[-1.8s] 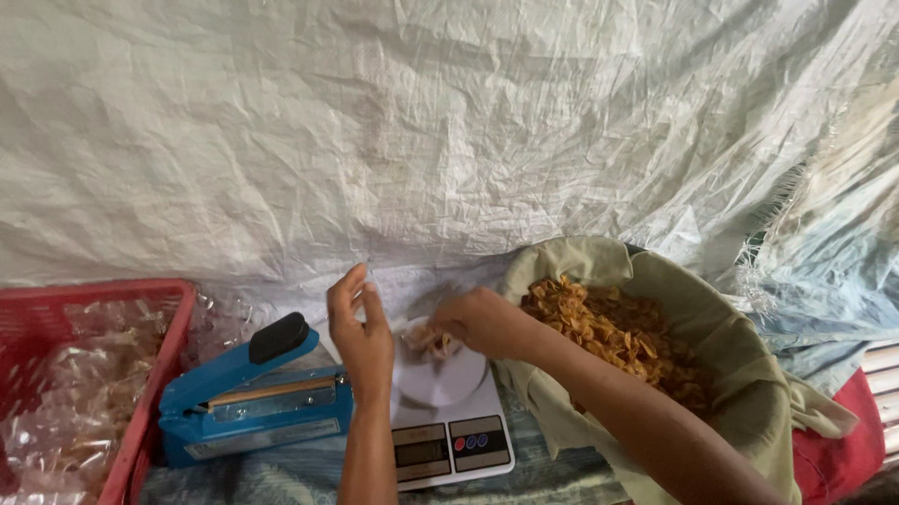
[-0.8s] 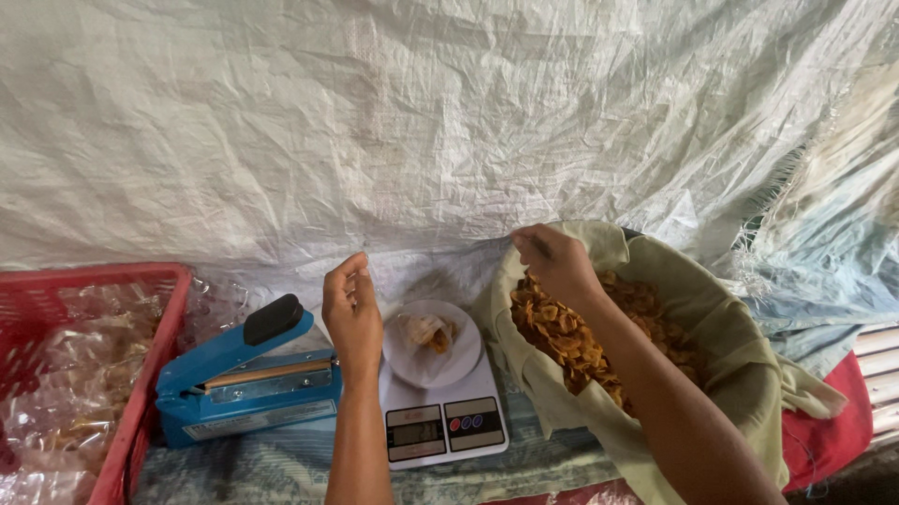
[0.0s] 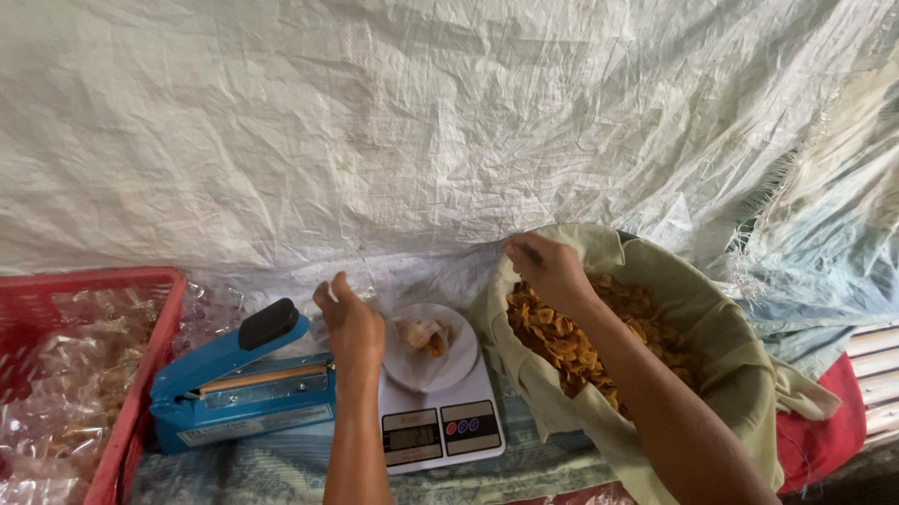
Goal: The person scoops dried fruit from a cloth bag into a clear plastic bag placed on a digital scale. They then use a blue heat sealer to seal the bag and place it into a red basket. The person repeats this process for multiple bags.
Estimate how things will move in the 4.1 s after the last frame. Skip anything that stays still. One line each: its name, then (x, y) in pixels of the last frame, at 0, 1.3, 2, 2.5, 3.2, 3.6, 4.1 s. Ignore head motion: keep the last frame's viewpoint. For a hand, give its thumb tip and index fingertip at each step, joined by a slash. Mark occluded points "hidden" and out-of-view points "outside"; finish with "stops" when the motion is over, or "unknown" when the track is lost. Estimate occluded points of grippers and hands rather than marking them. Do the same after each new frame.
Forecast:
left hand: (362, 317)/(338, 273) (382, 286)/(374, 264) (397, 288)/(392, 275) (389, 283)/(386, 270) (395, 283)/(392, 269) stops
right hand: (508, 252)/(507, 246) (586, 343)/(602, 339) (569, 305)/(574, 304) (437, 373)/(427, 356) (576, 309)/(578, 306) (576, 327)/(578, 310) (587, 318)/(577, 312)

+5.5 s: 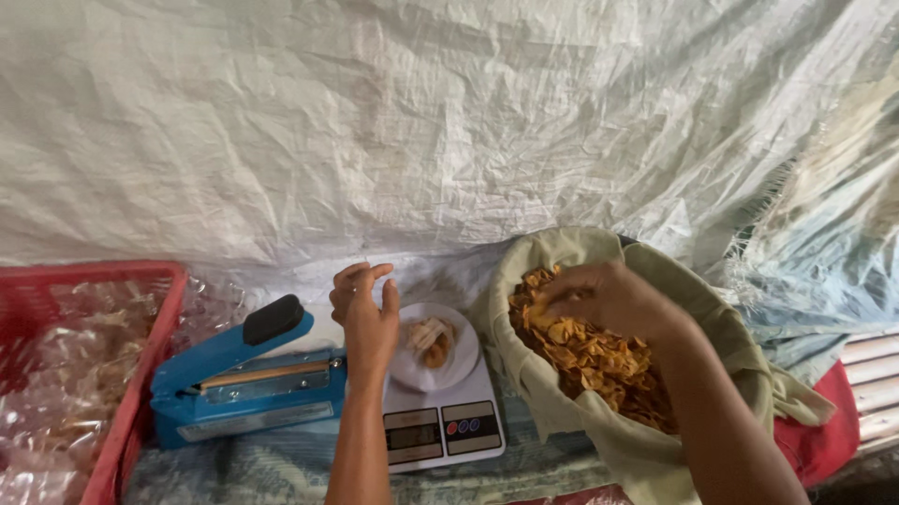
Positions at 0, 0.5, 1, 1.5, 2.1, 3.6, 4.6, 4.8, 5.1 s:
clear plastic bag of dried fruit: (430, 342) (430, 342) (430, 342) (430, 342) (431, 352) (446, 310) (458, 299) stops
left hand: (395, 286)/(393, 273) (393, 286)/(389, 270) (392, 286)/(390, 271) (391, 286)/(389, 270) (428, 330)/(438, 338) (433, 282)/(421, 273) (448, 294)/(446, 283) (447, 294)/(446, 277) (419, 280)/(433, 277)
right hand: (542, 309)/(533, 299) (450, 383)/(445, 370) (474, 314)/(449, 315) (517, 245)/(506, 230) (454, 384)/(441, 376) (481, 283)/(485, 274) (481, 261)/(470, 271) (477, 277)/(469, 273) (482, 271)/(470, 270)

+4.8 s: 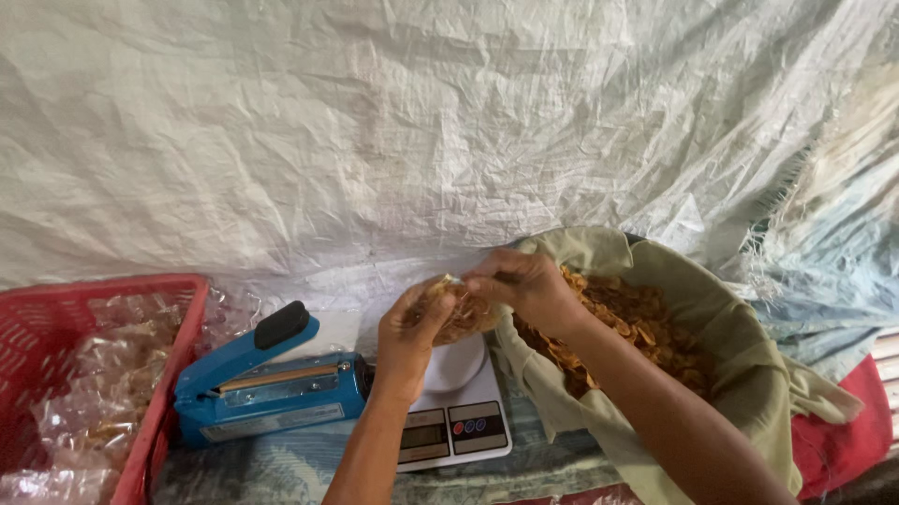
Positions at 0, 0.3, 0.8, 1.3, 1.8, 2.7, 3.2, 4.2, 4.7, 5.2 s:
clear plastic bag of dried fruit: (461, 309) (461, 309) (453, 314) (458, 316) (464, 314) (467, 319) (460, 315) (444, 322) (417, 326) (349, 335)
left hand: (448, 301)/(449, 284) (420, 288)/(436, 285) (418, 288)/(429, 287) (417, 287)/(432, 286) (412, 287)/(430, 284) (438, 296)/(432, 295) (417, 291)/(420, 294) (381, 291)/(368, 277) (405, 336)/(405, 311) (349, 345)/(328, 325)
right hand: (476, 283)/(469, 280) (482, 277)/(471, 277) (483, 277)/(478, 278) (477, 283)/(467, 284) (484, 283)/(486, 280) (488, 271)/(487, 256) (485, 284)/(486, 283) (459, 287)/(428, 305) (410, 291)/(393, 290) (328, 293)/(324, 294)

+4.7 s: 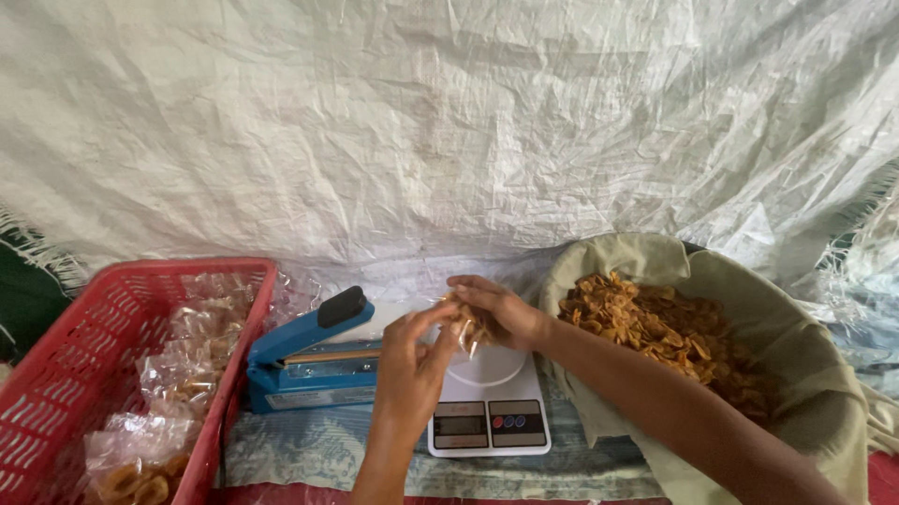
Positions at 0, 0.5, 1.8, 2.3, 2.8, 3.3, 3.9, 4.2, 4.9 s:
clear plastic bag of dried fruit: (466, 321) (401, 324) (313, 355) stops
left hand: (452, 329)/(455, 306) (401, 334)/(383, 313) (328, 358)/(298, 362) (333, 370)/(289, 360) (333, 370)/(278, 369) (336, 374)/(276, 366) (334, 371)/(278, 365) (323, 374)/(276, 367) (326, 374)/(301, 365)
right hand: (462, 287)/(446, 285) (386, 284)/(382, 285) (327, 322)/(312, 308) (343, 338)/(331, 311) (355, 357)/(340, 297) (359, 313)/(347, 304) (373, 290)/(363, 279) (360, 322)/(363, 312) (345, 330)/(358, 304)

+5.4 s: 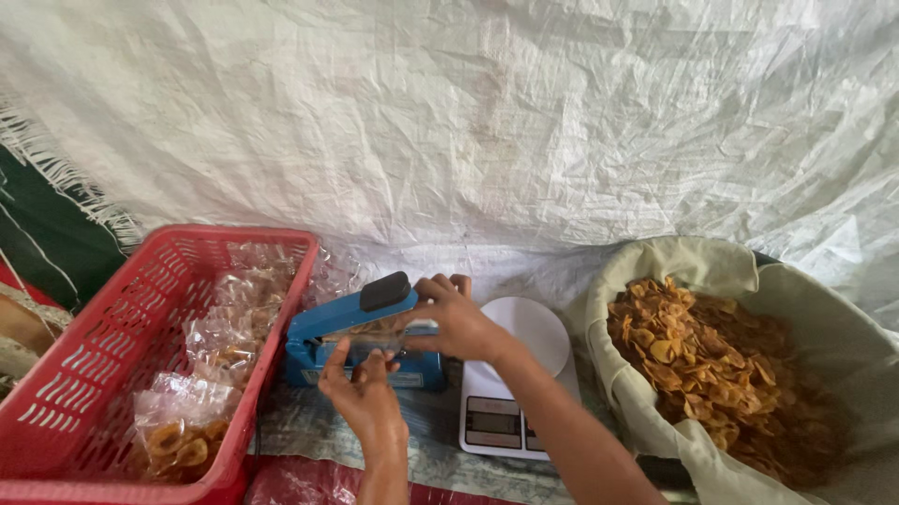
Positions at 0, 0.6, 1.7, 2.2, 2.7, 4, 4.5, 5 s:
right hand: (408, 351)/(398, 328) (416, 347)/(399, 341) (392, 323)/(386, 296) (355, 274)/(343, 256) (370, 314)/(357, 300) (386, 322)/(373, 310) stops

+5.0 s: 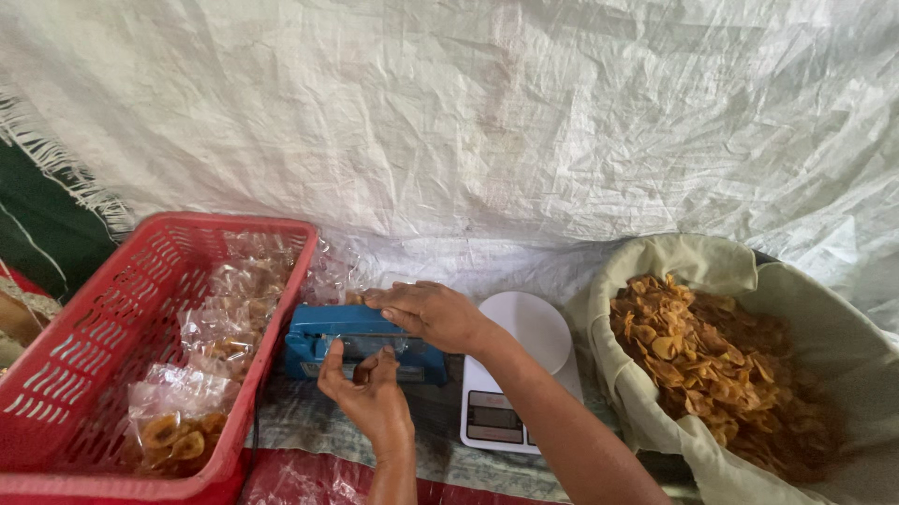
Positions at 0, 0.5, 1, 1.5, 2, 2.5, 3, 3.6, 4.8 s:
clear plastic bag of dried fruit: (365, 345) (365, 345) (365, 346) (364, 345) (363, 345) (362, 345) (366, 331) stops
right hand: (386, 318)/(372, 303) (387, 317)/(373, 302) (385, 319)/(371, 303) (385, 319)/(372, 302) (386, 318)/(372, 303) (375, 311)/(363, 300) (411, 269)/(399, 258) (385, 281)/(378, 279) (407, 215)/(399, 210)

